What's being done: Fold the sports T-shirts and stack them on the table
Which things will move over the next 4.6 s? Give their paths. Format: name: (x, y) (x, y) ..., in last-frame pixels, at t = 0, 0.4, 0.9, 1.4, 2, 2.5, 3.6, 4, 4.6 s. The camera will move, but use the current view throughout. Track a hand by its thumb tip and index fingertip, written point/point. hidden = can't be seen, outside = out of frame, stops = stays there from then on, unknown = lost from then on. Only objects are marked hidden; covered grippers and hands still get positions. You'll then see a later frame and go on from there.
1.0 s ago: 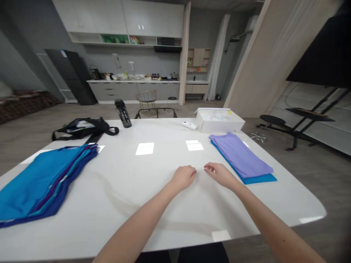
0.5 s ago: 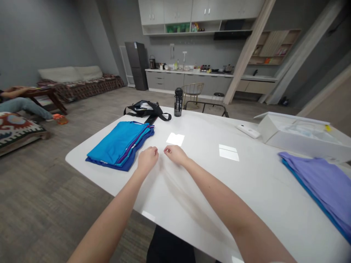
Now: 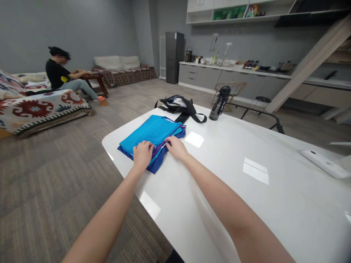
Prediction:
bright blue sports T-shirt: (150, 134) (158, 131) (184, 156) (266, 212) outside (261, 219) (256, 219) (244, 221) (247, 220)
left hand: (153, 146)/(152, 148) (167, 150)/(168, 151) (203, 177)/(210, 175) (267, 196)/(275, 196) outside (244, 157)/(245, 153) (239, 208)/(245, 189) (228, 197)/(221, 176) (211, 182)/(206, 167)
right hand: (166, 143)/(164, 142) (172, 144)/(167, 143) (230, 179)/(223, 177) outside unknown

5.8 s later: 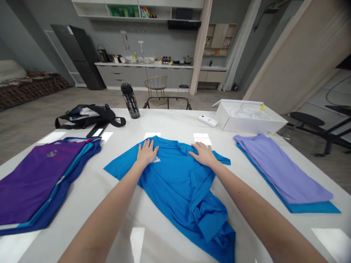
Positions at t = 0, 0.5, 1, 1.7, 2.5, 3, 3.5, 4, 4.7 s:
bright blue sports T-shirt: (177, 184) (179, 166) (180, 160) (180, 169) (178, 164) (177, 162) (181, 176) (181, 177) (182, 182)
left hand: (158, 146)/(153, 140) (165, 125)/(162, 119) (181, 165)/(180, 156) (190, 231)/(190, 216) (187, 223)/(184, 215) (179, 222)/(185, 215) (166, 236)/(178, 228) (174, 236)/(182, 229) (148, 237)/(158, 228)
right hand: (189, 151)/(192, 145) (194, 124)/(196, 124) (187, 161)/(185, 156) (201, 200)/(199, 197) (202, 203)/(200, 192) (210, 205)/(208, 201) (219, 241)/(212, 214) (214, 232)/(212, 237) (231, 237)/(234, 242)

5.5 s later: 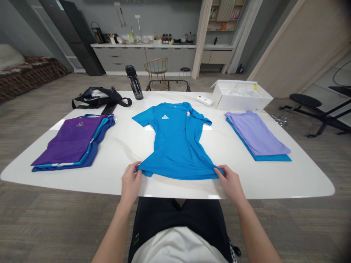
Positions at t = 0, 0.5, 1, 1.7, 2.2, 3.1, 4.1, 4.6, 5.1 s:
bright blue sports T-shirt: (176, 140) (177, 141) (178, 141) (177, 141) (178, 142) (177, 145) (176, 148) (173, 143) (175, 141)
left hand: (139, 169)/(141, 163) (147, 174)/(150, 171) (145, 177)/(150, 173) (131, 175)/(136, 168) (135, 181)/(136, 177) (139, 169)/(142, 166) (149, 117)/(145, 115) (148, 109)/(146, 107) (158, 108)/(156, 105)
right hand: (215, 168)/(216, 171) (218, 173)/(218, 167) (221, 175)/(219, 171) (229, 176)/(228, 173) (228, 180)/(225, 179) (218, 167)/(217, 166) (202, 116)/(203, 116) (212, 108)/(215, 105) (190, 108)/(192, 106)

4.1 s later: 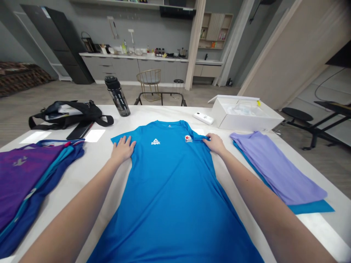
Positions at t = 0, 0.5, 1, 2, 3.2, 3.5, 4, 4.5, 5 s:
bright blue sports T-shirt: (171, 184) (168, 177) (169, 173) stops
left hand: (134, 141)/(130, 137) (134, 131)/(132, 127) (148, 129)/(145, 124) (155, 121)/(154, 117) (151, 142)/(150, 135) (150, 155)/(149, 146) (159, 201)/(157, 182) outside/(160, 244) outside
right hand: (203, 139)/(205, 139) (215, 129)/(218, 125) (187, 128)/(190, 125) (175, 119)/(177, 116) (187, 138)/(192, 132) (197, 144)/(203, 137) (194, 196)/(194, 180) (207, 258)/(204, 249) outside

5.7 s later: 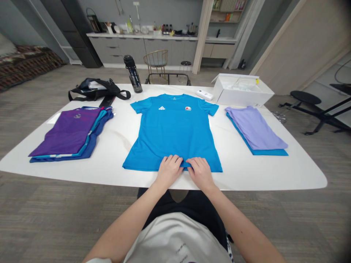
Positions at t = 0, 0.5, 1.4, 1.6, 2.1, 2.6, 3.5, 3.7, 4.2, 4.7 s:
bright blue sports T-shirt: (174, 130) (174, 130) (176, 133) (175, 133) (176, 134) (175, 136) (174, 143) (175, 143) (175, 142) (175, 140)
left hand: (182, 165)/(182, 163) (155, 168)/(156, 161) (123, 163)/(126, 160) (121, 167)/(126, 163) (125, 174)/(129, 169) (131, 167)/(134, 161) (142, 108)/(139, 105) (144, 104)/(140, 104) (144, 105)/(136, 102) (158, 101)/(152, 98)
right hand: (189, 164)/(185, 162) (215, 167)/(212, 163) (225, 168)/(225, 164) (227, 170)/(226, 166) (226, 174)/(225, 170) (223, 168)/(223, 168) (211, 110)/(213, 109) (209, 106)/(211, 105) (210, 106)/(217, 105) (202, 102)/(210, 100)

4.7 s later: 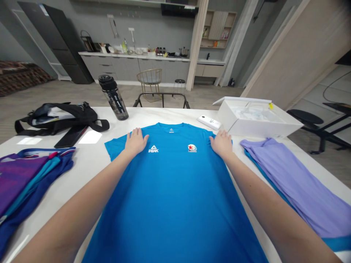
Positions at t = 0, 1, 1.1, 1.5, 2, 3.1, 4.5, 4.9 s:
left hand: (147, 135)/(139, 129) (155, 135)/(149, 129) (153, 134)/(149, 129) (163, 132)/(157, 127) (166, 134)/(160, 128) (181, 232)/(177, 203) (193, 255)/(192, 220) (189, 169)/(190, 160)
right hand: (209, 135)/(218, 131) (214, 137)/(228, 138) (215, 137)/(231, 139) (178, 131)/(184, 127) (177, 130)/(182, 123) (184, 224)/(185, 197) (237, 256)/(230, 225) (221, 162)/(219, 159)

